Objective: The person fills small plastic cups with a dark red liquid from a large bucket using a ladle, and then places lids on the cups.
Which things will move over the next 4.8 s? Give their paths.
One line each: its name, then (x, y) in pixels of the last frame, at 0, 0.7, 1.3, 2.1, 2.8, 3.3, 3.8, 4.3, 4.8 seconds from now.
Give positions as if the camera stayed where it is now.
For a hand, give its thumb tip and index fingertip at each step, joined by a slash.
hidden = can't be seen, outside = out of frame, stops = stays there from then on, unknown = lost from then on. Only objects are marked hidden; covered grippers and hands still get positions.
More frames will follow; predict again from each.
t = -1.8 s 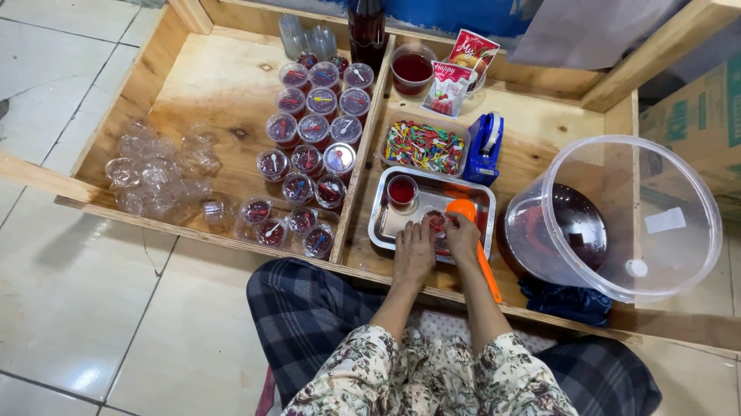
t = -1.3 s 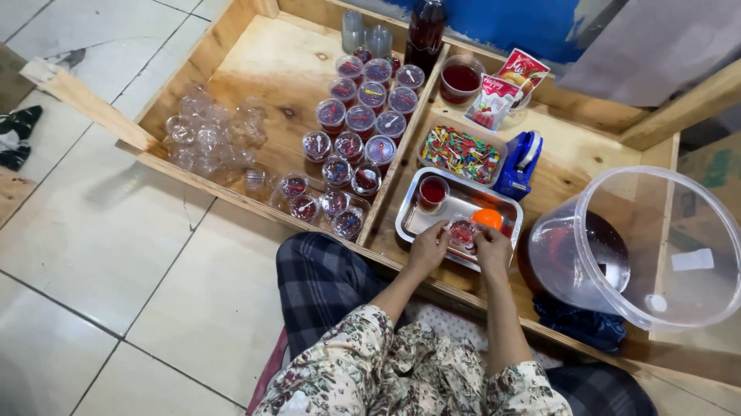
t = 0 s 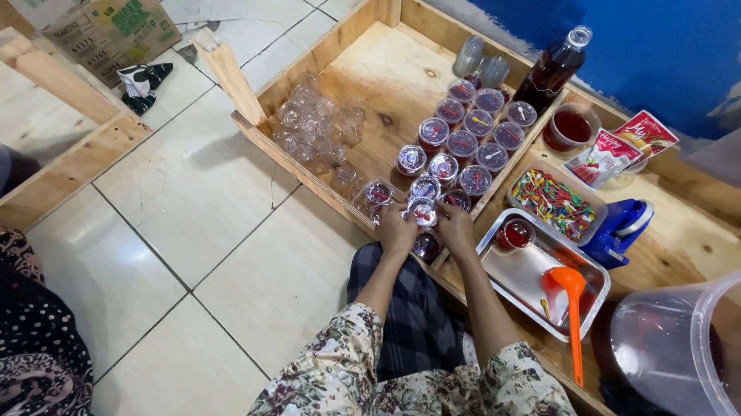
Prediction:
left hand: (411, 214)/(408, 208) (410, 222)/(404, 219) (410, 221)/(404, 220) (360, 202)/(348, 185) (326, 172)/(313, 138) (320, 166)/(307, 133) (318, 169)/(313, 144) (326, 165)/(321, 142) (330, 162)/(321, 138)
right hand: (434, 215)/(428, 200) (437, 222)/(427, 207) (434, 222)/(427, 209) (401, 202)/(393, 194) (343, 168)/(344, 149) (319, 166)/(333, 141) (318, 163)/(336, 140) (326, 167)/(336, 147) (328, 163)/(329, 153)

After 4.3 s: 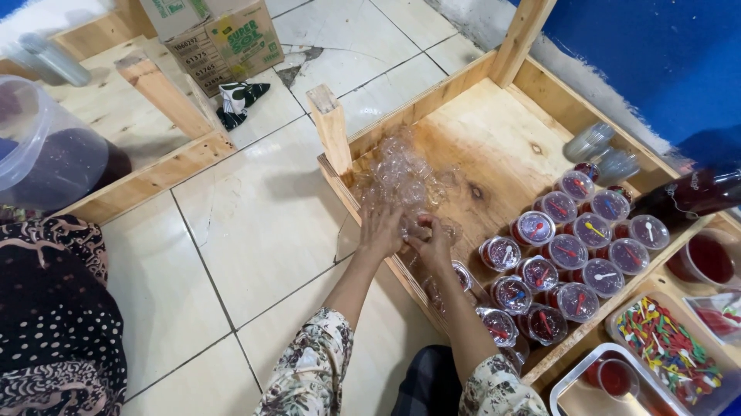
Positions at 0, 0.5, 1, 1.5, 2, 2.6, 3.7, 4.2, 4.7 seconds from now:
small clear cup with hinged lid: (411, 226) (415, 230) (448, 248) (598, 373) outside outside outside outside outside
empty clear plastic cups: hidden hidden (463, 301) outside outside outside outside stops
left hand: (405, 241)/(407, 216) (414, 246)/(409, 215) (446, 275)/(451, 234) (600, 408)/(618, 357) outside/(638, 406) outside/(595, 394) outside outside outside
right hand: (402, 240)/(418, 220) (409, 241)/(412, 231) (455, 261)/(457, 252) (619, 393)/(624, 381) outside outside outside outside outside

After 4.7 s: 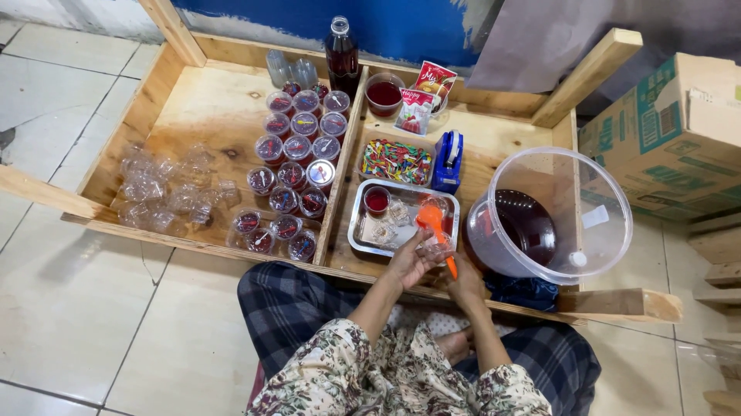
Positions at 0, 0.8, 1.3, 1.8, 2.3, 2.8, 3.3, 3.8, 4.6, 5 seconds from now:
orange plastic ladle: (434, 224) (491, 223) (516, 244) (513, 205) (515, 248) (518, 211) (498, 236) (527, 212) (509, 213) (511, 246)
left hand: (422, 227)/(433, 234) (415, 222)/(421, 221) (413, 223)/(422, 225) (413, 222)/(421, 224) (422, 225)/(429, 227) (419, 221)/(427, 226) (425, 221)/(435, 230) (419, 222)/(425, 229) (418, 224)/(426, 235) (428, 230)/(435, 241)
right hand: (444, 276)/(449, 252) (519, 291)/(521, 273) (539, 253)/(540, 251) (531, 212)/(528, 209) (531, 245)/(528, 248) (535, 217)/(533, 217) (503, 238)/(499, 238) (541, 220)/(540, 217) (529, 220)/(526, 218) (523, 245)/(519, 243)

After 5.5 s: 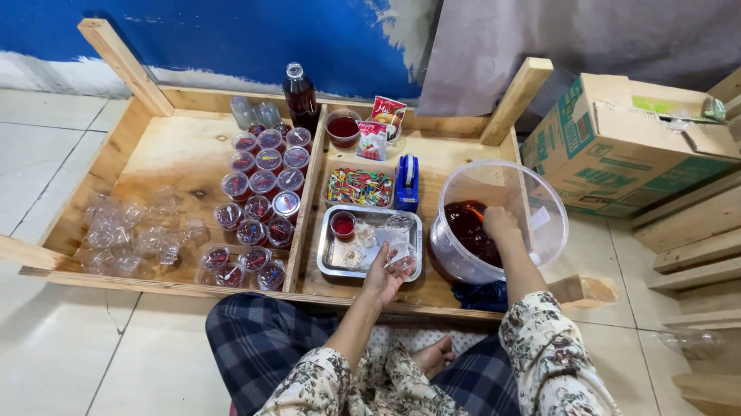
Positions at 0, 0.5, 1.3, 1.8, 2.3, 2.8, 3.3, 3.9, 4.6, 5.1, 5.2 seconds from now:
orange plastic ladle: (477, 214) (466, 240) (482, 235) (466, 231) (475, 247) (472, 240) (478, 230) (469, 222) (436, 221) (492, 207) (491, 216)
small clear cup with hinged lid: (401, 261) (413, 257) (418, 261) (418, 253) (423, 242) (420, 242) (424, 245) (429, 240) (423, 238) stops
left hand: (386, 241)/(396, 252) (400, 241)/(408, 253) (403, 243)/(412, 254) (403, 237)/(414, 248) (406, 221)/(418, 232) (403, 224)/(414, 236) (407, 225)/(418, 236) (414, 218)/(425, 229) stops
right hand: (491, 221)/(490, 220) (480, 240)/(473, 240) (495, 248)/(492, 245) (478, 233)/(474, 231) (489, 252)/(486, 250) (489, 239)/(480, 234) (540, 240)/(530, 230) (554, 238)/(540, 226) (499, 268)/(487, 243) (558, 253)/(549, 237) (543, 249)/(535, 235)

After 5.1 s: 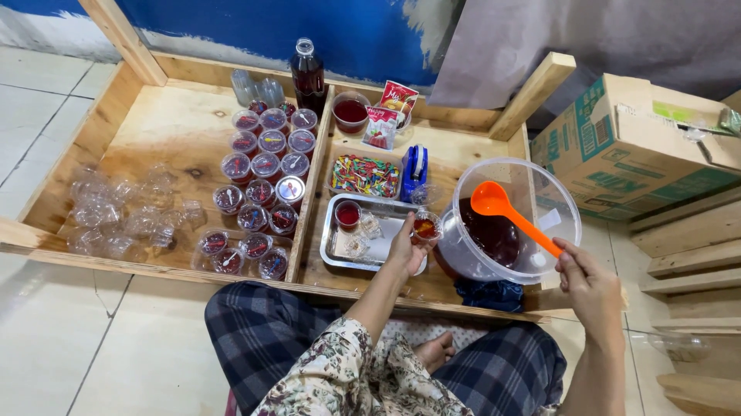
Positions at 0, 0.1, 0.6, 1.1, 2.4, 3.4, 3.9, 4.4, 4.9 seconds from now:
orange plastic ladle: (501, 207) (497, 215) (477, 244) (481, 224) (436, 210) (417, 230) (407, 230) stops
small clear cup with hinged lid: (425, 229) (425, 229) (423, 230) (425, 232) (417, 225) (388, 234) (385, 243) (388, 249) (391, 249)
left hand: (413, 213)/(423, 221) (413, 213)/(421, 221) (409, 212)/(417, 225) (414, 215)/(423, 223) (404, 208)/(415, 215) (374, 218)/(384, 229) (372, 226)/(379, 237) (377, 231)/(385, 240) (391, 235)/(388, 234)
right hand: (565, 258)/(557, 241) (549, 252)/(540, 237) (492, 241)/(484, 237) (557, 240)/(546, 227) (496, 266)/(488, 236) (438, 277)/(434, 263) (419, 274)/(421, 263) (397, 229)/(394, 223) (399, 255)/(394, 241)

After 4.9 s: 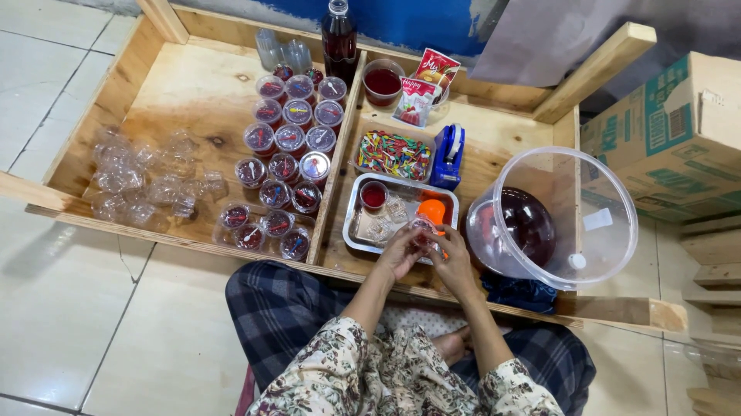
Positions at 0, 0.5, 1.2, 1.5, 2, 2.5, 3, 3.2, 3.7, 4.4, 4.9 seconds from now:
left hand: (420, 224)/(416, 222) (419, 234)/(408, 224) (413, 230)/(411, 218) (407, 230)/(404, 219) (408, 230)/(404, 220) (407, 236)/(404, 226) (406, 232)/(402, 223) (408, 233)/(404, 224) (403, 235)/(396, 230) (402, 244)/(402, 234) (404, 255)/(405, 237)
right hand: (428, 248)/(424, 233) (427, 237)/(429, 227) (417, 236)/(420, 230) (413, 234)/(417, 230) (407, 230)/(413, 226) (405, 232)/(413, 226) (405, 240)/(414, 226) (409, 240)/(418, 227) (407, 242)/(407, 228) (406, 240)/(405, 228) (414, 248)/(407, 234)

